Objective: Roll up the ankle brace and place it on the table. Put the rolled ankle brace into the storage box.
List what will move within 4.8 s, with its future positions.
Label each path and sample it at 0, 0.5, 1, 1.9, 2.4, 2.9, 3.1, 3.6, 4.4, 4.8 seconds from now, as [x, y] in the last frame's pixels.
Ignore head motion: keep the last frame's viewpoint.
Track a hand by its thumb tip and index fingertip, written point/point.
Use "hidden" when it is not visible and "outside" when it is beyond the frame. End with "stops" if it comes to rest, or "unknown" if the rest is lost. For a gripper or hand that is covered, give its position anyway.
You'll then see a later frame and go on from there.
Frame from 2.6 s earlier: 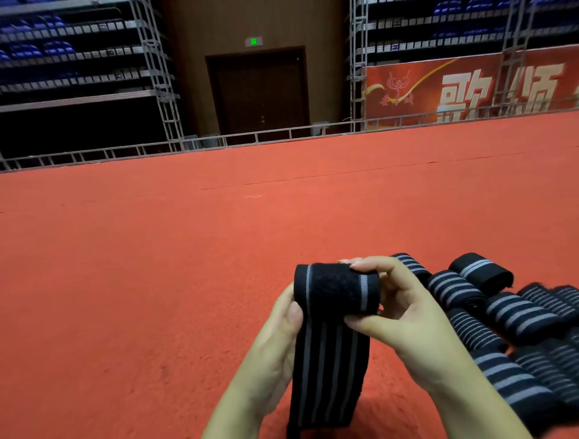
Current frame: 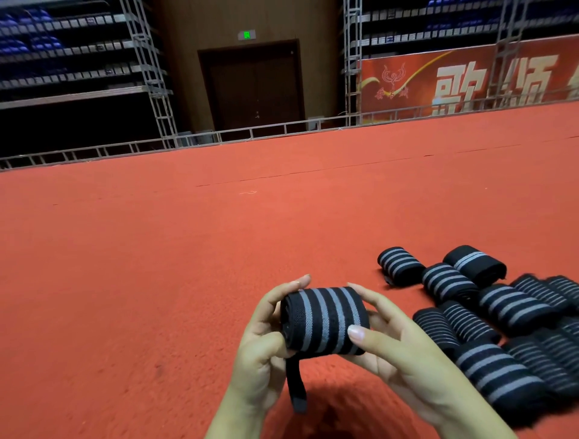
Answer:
black ankle brace with wide gray stripes: hidden hidden [384, 282] [390, 291] stops
black ankle brace with wide gray stripes: [502, 380] [502, 380] [502, 380] [502, 380] [478, 383] [492, 388] [564, 410] outside outside outside
rolled black ankle brace with thin stripes: [436, 330] [436, 330] [436, 330] [436, 330] [439, 324] [436, 331] [479, 347] outside outside outside

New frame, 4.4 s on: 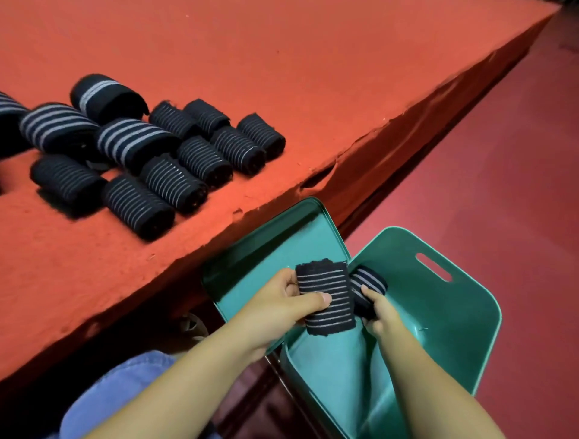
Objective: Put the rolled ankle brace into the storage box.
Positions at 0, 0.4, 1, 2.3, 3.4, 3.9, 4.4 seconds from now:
rolled black ankle brace with thin stripes: [326, 297] [333, 301] [348, 309] [402, 321] [390, 312] stops
left hand: [326, 301]/[319, 280] [333, 305]/[325, 286] [350, 308]/[339, 291] [339, 278]/[349, 296] [253, 217]/[272, 231] [119, 200]/[111, 205] [132, 204]/[138, 204]
right hand: [356, 290]/[357, 289] [364, 282]/[390, 311] [398, 319]/[412, 298] [395, 320]/[403, 320] [313, 237]/[322, 220] [175, 179]/[201, 173] [163, 207]/[179, 196]

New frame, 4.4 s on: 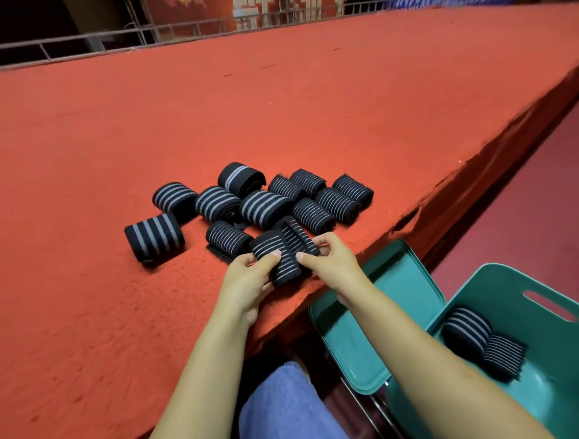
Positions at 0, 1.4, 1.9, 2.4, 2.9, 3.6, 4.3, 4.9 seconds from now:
rolled black ankle brace with thin stripes: [276, 257] [468, 339] [463, 336] [480, 364] [470, 358] [438, 351] [443, 354] [443, 354]
rolled black ankle brace with thin stripes: [299, 239] hidden [534, 375] stops
left hand: [278, 252]/[277, 253] [474, 337]/[466, 330] [468, 334]/[461, 325] [481, 362]/[486, 354] [468, 353]/[472, 337] [424, 310]/[441, 318] [366, 267]/[378, 270] [228, 229]/[198, 239]

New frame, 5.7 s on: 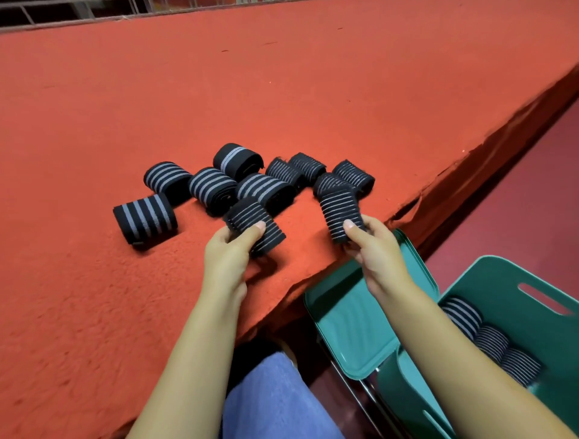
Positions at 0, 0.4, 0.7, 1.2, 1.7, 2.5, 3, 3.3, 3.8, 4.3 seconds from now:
rolled black ankle brace with thin stripes: [254, 226] [396, 289] [427, 311] [433, 323] [434, 323] [498, 377] [474, 375] [474, 376] [520, 388] [520, 388]
rolled black ankle brace with thin stripes: [342, 215] [490, 323] [468, 368] [448, 354] [482, 372] stops
left hand: [263, 227]/[258, 220] [408, 297]/[398, 281] [432, 320]/[425, 302] [436, 331]/[430, 314] [437, 327]/[430, 303] [449, 327]/[455, 320] [433, 322]/[436, 315] [433, 320]/[435, 312] [368, 258]/[369, 251] [320, 201]/[320, 205]
right hand: [344, 223]/[344, 214] [483, 329]/[488, 329] [455, 370]/[468, 371] [433, 353]/[431, 362] [479, 333]/[477, 322] [489, 387]/[497, 380] [468, 381]/[481, 389] [465, 380]/[478, 394] [409, 257]/[426, 239] [353, 176]/[363, 174]

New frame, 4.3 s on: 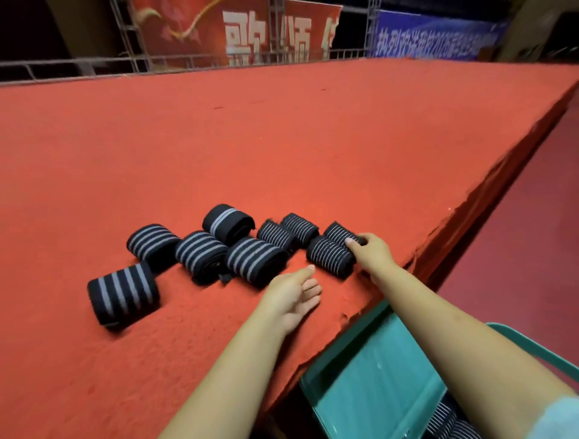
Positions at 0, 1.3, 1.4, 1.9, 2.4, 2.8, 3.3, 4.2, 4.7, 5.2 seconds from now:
rolled black ankle brace with thin stripes: [343, 237] outside outside outside hidden hidden hidden outside stops
rolled black ankle brace with thin stripes: [330, 256] [484, 432] [484, 434] outside [480, 436] [472, 427] [478, 432] outside outside outside
left hand: [315, 269]/[315, 272] outside/[484, 422] outside/[483, 425] outside/[482, 428] outside/[476, 423] outside/[467, 413] outside/[476, 419] [414, 394]/[417, 381] [393, 371]/[394, 357] [254, 276]/[256, 269]
right hand: [346, 239]/[356, 235] outside outside outside outside outside outside/[465, 436] outside [433, 421]/[439, 434] [303, 252]/[323, 235]

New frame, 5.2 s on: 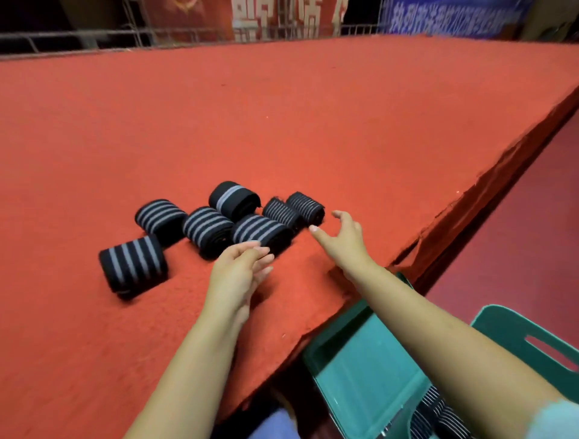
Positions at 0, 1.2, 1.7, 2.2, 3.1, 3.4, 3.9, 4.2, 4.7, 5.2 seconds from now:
rolled black ankle brace with thin stripes: [282, 215] [300, 201] [401, 289] [454, 386] [470, 404] [496, 430] outside outside outside outside
rolled black ankle brace with thin stripes: [306, 209] [323, 203] [442, 310] outside outside stops
left hand: [261, 250]/[263, 243] [307, 200]/[286, 178] [415, 295]/[396, 265] [462, 396]/[442, 350] [480, 409]/[458, 355] [505, 438]/[487, 383] [481, 400]/[474, 394] [464, 388]/[470, 395] [465, 391]/[469, 396] [417, 339]/[421, 335]
right hand: [310, 229]/[330, 213] [315, 211]/[319, 205] [431, 325]/[436, 318] outside [500, 424]/[502, 413] outside/[500, 431] outside outside outside [462, 380]/[474, 362]

